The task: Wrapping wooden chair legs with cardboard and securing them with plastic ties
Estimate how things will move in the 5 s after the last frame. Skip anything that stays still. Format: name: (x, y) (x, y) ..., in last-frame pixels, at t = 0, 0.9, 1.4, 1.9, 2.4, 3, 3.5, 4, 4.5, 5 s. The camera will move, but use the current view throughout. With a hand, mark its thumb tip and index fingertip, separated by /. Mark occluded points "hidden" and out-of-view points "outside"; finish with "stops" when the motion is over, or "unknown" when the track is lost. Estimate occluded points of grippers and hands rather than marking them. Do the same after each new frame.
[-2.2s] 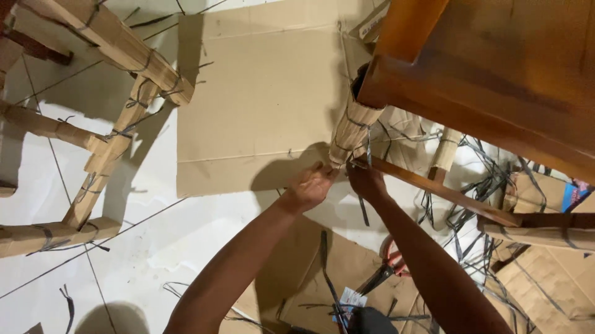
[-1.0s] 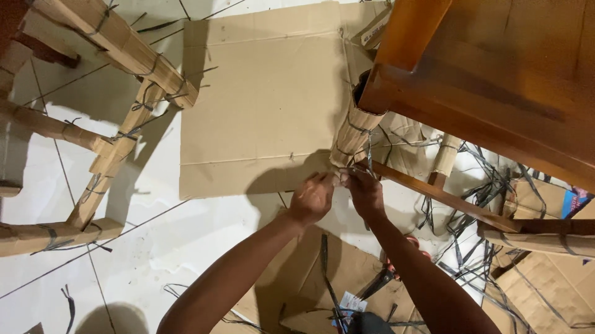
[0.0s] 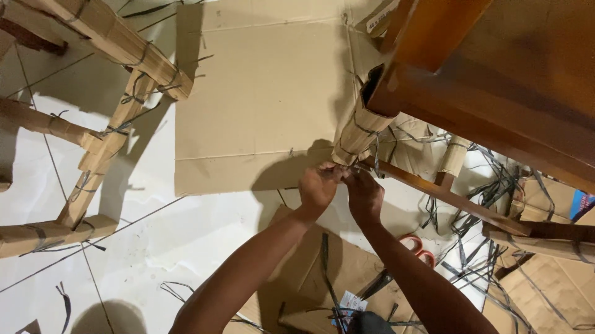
black plastic tie: (342, 168) (344, 169) (348, 169) (347, 169) (348, 169) (348, 167) (349, 169) (353, 167) (354, 169) (358, 164)
left hand: (344, 165)/(338, 168) (346, 165)/(345, 168) (335, 182)/(342, 176) (339, 173)/(343, 170) (337, 171)/(339, 172) (333, 171)/(331, 173) (331, 173)/(332, 176) (335, 168)/(338, 183) (344, 171)/(341, 180) (321, 211)/(321, 207)
right hand: (346, 178)/(349, 182) (344, 172)/(350, 176) (344, 170)/(344, 168) (341, 172)/(343, 176) (341, 172)/(344, 171) (353, 169)/(360, 162) (358, 177)/(359, 176) (348, 179)/(354, 179) (347, 183)/(351, 191) (369, 181)/(377, 173)

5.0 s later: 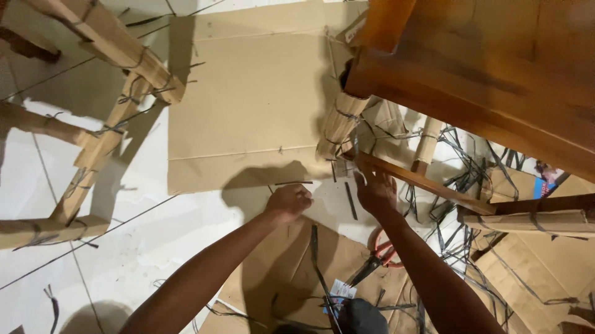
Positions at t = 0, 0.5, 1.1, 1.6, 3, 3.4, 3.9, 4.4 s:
flat rectangular cardboard piece: (549, 264) (549, 264) (549, 264) (549, 264) outside outside (588, 261) (547, 248)
left hand: (310, 203)/(310, 200) (301, 226)/(301, 222) (350, 259)/(347, 256) (381, 283)/(379, 273) (450, 299)/(444, 290) (437, 291)/(436, 281) (422, 284)/(427, 277) (420, 289)/(421, 275)
right hand: (354, 175)/(361, 168) (364, 214)/(366, 201) (356, 305)/(351, 295) (397, 329)/(402, 308) outside outside outside outside

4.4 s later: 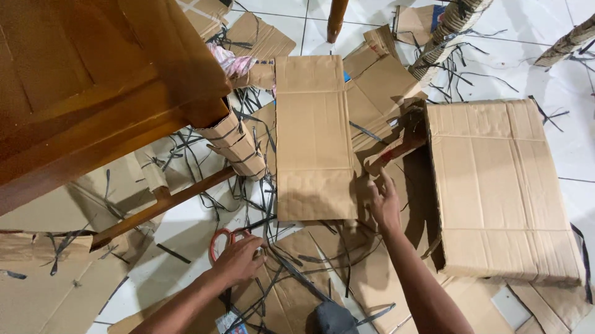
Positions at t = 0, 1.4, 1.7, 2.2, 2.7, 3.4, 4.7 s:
narrow curled cardboard strip: (395, 151) (264, 241) (219, 228) (206, 267) (216, 272) (192, 223) (178, 195)
left hand: (266, 258)/(265, 244) (210, 249)/(216, 256) (112, 272)/(169, 251) (170, 305)/(186, 282) (184, 312)/(197, 299) (152, 251)/(166, 239) (136, 226)/(127, 218)
right hand: (370, 181)/(381, 166) (299, 254)/(302, 250) (256, 271)/(267, 272) (208, 317)/(205, 310) (211, 292)/(211, 274) (220, 252)/(221, 241) (193, 200)/(180, 184)

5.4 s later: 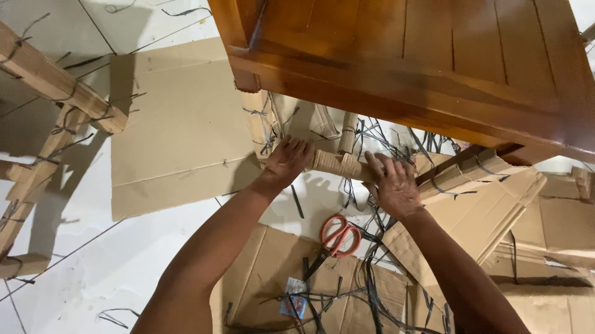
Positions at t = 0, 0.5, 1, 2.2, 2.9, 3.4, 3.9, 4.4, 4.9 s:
red-handled scissors: (333, 245) (333, 245) (333, 245) (333, 245) (333, 245) (333, 248) (334, 250) (339, 264) (341, 295)
left hand: (307, 156)/(308, 147) (301, 163)/(300, 161) (310, 163)/(302, 165) (305, 160)/(305, 159) (278, 207)/(290, 189) (278, 230)/(284, 221) (270, 242)/(271, 231) (270, 241)/(266, 232) (266, 243)/(266, 236)
right hand: (365, 185)/(367, 153) (367, 186)/(374, 179) (368, 185)/(375, 181) (368, 186)/(376, 182) (368, 200)/(375, 160) (346, 262)/(332, 246) (354, 262)/(333, 246) (376, 281)/(362, 267) (358, 286)/(337, 275)

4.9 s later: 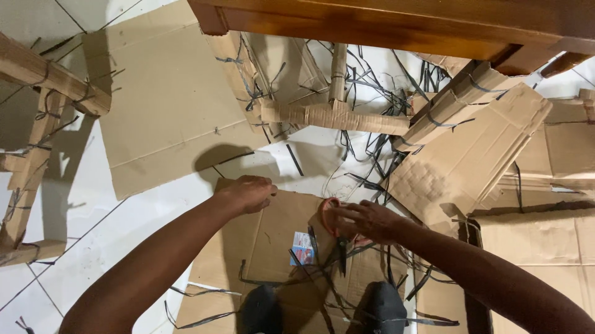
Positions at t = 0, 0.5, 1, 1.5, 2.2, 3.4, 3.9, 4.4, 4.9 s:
red-handled scissors: (340, 232) (356, 236) (388, 235) stops
narrow curled cardboard strip: (335, 117) (335, 117) (335, 117) (335, 117) (335, 117) (335, 117) (335, 117) (330, 115) (335, 105)
black plastic tie: hidden (368, 184) (362, 161) (322, 201) (315, 186) (365, 173) (376, 182) (361, 194) (374, 150)
left hand: (268, 201)/(267, 196) (263, 207)/(259, 199) (272, 204)/(265, 197) (313, 215)/(328, 195) (291, 176)/(291, 181) (362, 173)/(354, 175) (376, 139)/(392, 102) (368, 132)/(367, 122) (398, 126)/(376, 116)
right hand: (361, 231)/(340, 223) (366, 220)/(352, 218) (374, 179)/(362, 163) (334, 218)/(328, 212) (340, 196)/(338, 197) (356, 185)/(354, 170) (403, 189)/(386, 193) (366, 205)/(357, 207) (379, 146)/(372, 142)

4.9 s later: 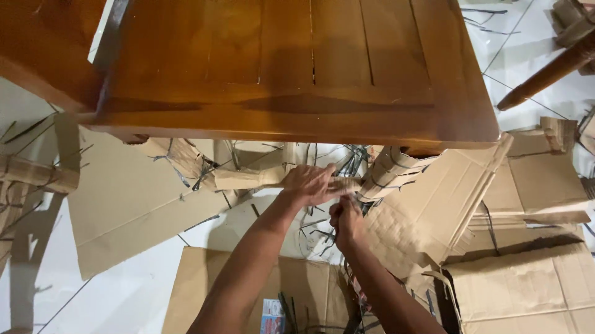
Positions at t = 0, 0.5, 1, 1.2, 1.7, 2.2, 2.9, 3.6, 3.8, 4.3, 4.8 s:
black plastic tie: (338, 206) (336, 191) (337, 192) (338, 195) (336, 191) (340, 188) stops
left hand: (348, 192)/(329, 179) (338, 173)/(331, 172) (337, 170)/(335, 173) (336, 173)/(336, 173) (343, 182)/(342, 178) (342, 188)/(344, 185) (340, 188)/(342, 182) (341, 185)/(343, 178) (345, 178)/(345, 175) (344, 188)/(343, 181) (339, 173)/(340, 170)
right hand: (344, 200)/(337, 196) (338, 193)/(334, 197) (340, 205)/(333, 197) (341, 211)/(332, 205) (347, 208)/(338, 206) (346, 205)/(342, 210) (343, 195)/(344, 198) (341, 193)/(337, 197) (344, 194)/(340, 198) (350, 191)/(347, 194) (346, 202)/(344, 205)

